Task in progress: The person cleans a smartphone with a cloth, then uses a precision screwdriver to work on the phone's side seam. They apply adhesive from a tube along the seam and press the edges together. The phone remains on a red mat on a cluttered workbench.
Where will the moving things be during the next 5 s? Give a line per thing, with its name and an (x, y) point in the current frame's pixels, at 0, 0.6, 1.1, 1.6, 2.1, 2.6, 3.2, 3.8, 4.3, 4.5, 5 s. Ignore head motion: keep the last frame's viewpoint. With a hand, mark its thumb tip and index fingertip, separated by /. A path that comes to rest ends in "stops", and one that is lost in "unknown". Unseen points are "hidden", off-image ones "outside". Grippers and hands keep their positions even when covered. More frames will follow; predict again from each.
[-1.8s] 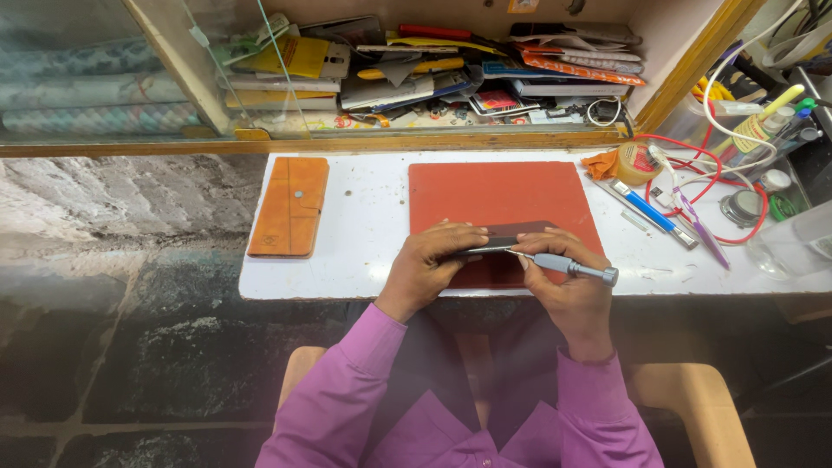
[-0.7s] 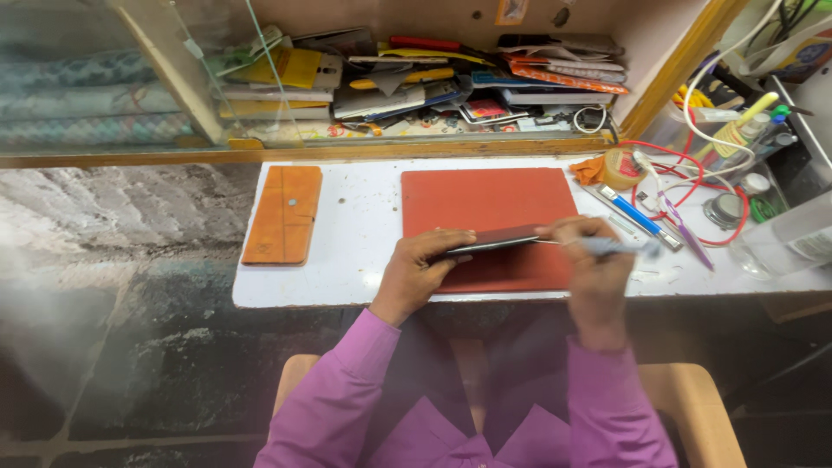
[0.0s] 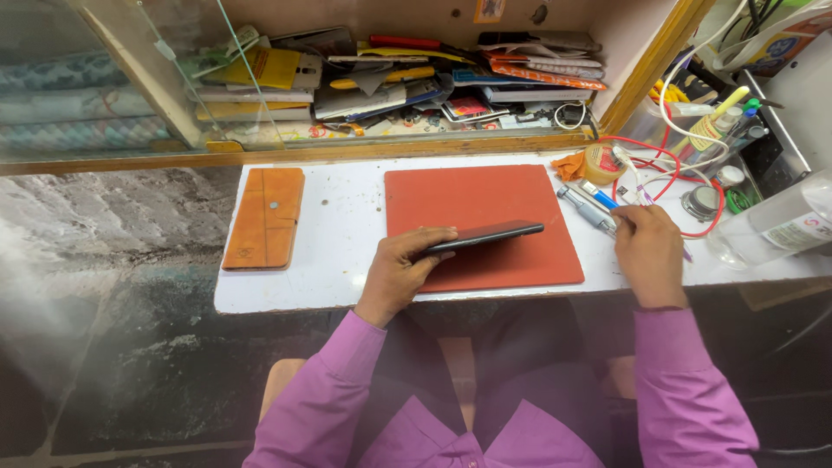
black smartphone: (484, 238) (483, 239) (481, 237) (463, 227) (443, 220) (447, 223) stops
small thin metal pry blade: hidden hidden (616, 275) (561, 248) (504, 219) (445, 189) (445, 192) stops
left hand: (445, 255)/(453, 234) (443, 255)/(453, 235) (442, 255)/(449, 234) (430, 229)/(427, 209) (415, 154)/(418, 150) (424, 153)/(442, 147) stops
right hand: (617, 218)/(613, 210) (620, 285)/(631, 266) (621, 283)/(627, 271) (509, 243)/(504, 233) (506, 244)/(505, 230) (456, 197)/(453, 184) (450, 194)/(447, 186) stops

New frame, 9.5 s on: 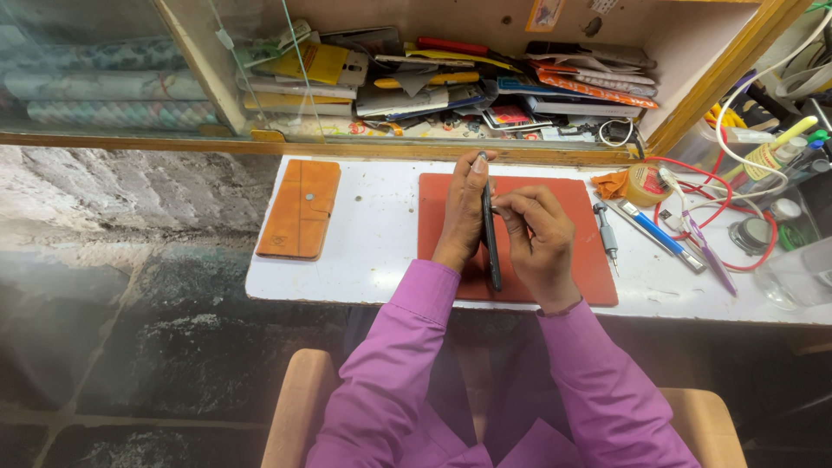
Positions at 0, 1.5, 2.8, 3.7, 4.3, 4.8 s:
black smartphone: (490, 235) (489, 235) (515, 241) (511, 231) (512, 238) (517, 241)
small thin metal pry blade: (494, 209) (493, 212) hidden (502, 240) (515, 245) (526, 250)
left hand: (480, 161)/(494, 157) (478, 161)/(493, 156) (503, 253)/(497, 233) (490, 249)/(490, 234) (504, 254)/(500, 235) (504, 259)/(504, 233)
right hand: (499, 206)/(497, 200) (498, 208)/(497, 202) (563, 232)/(565, 226) (493, 249)/(495, 236) (737, 309)/(776, 288) (528, 258)/(534, 248)

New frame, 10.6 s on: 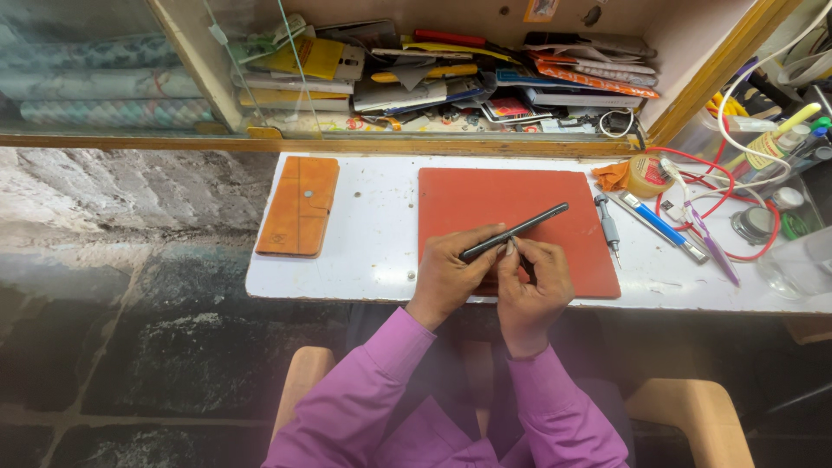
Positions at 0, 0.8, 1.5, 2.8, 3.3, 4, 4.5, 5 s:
grey precision screwdriver: (607, 226) (607, 226) (607, 226) (607, 226) (607, 226) (610, 227) (631, 224) (631, 224)
small thin metal pry blade: (511, 241) (508, 242) (508, 241) (513, 240) (514, 240) (599, 223) (622, 235) (622, 235)
left hand: (497, 247)/(501, 224) (496, 248)/(500, 226) (497, 246)/(501, 225) (497, 247)/(501, 225) (496, 247)/(500, 225) (492, 233)/(494, 216) (491, 236)/(485, 220) (487, 234)/(484, 221)
right hand: (510, 247)/(514, 238) (510, 246)/(515, 240) (506, 247)/(511, 239) (513, 247)/(518, 239) (514, 248)/(518, 239) (597, 225)/(607, 221) (533, 236)/(537, 225) (508, 240)/(499, 218)

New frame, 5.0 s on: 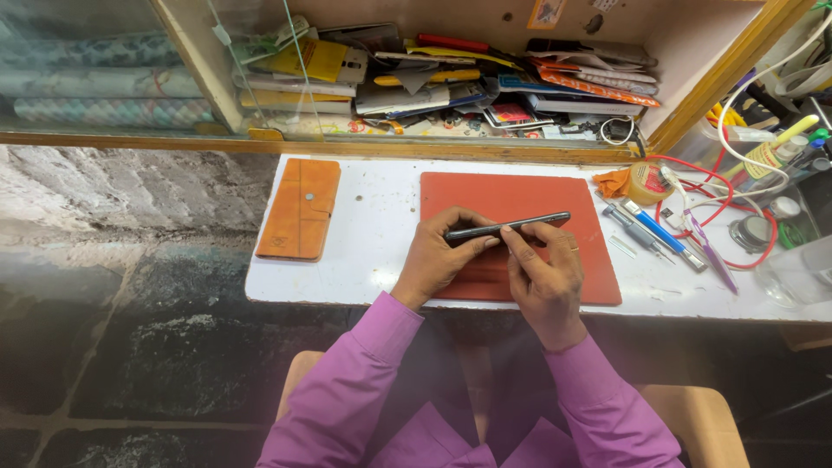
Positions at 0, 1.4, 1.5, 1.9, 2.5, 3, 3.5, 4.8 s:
black smartphone: (507, 227) (508, 226) (510, 227) (512, 222) (507, 216) (497, 225) (499, 224) (486, 230)
left hand: (492, 240)/(488, 227) (488, 237)/(487, 225) (490, 236)/(489, 224) (490, 233)/(488, 220) (484, 226)/(482, 213) (476, 238)/(472, 221) (475, 236)/(473, 221) (464, 241)/(460, 225)
right hand: (513, 248)/(504, 226) (802, 197)/(810, 200) outside outside outside (712, 94)/(714, 87) (773, 44)/(787, 37) (765, 50)/(799, 45)

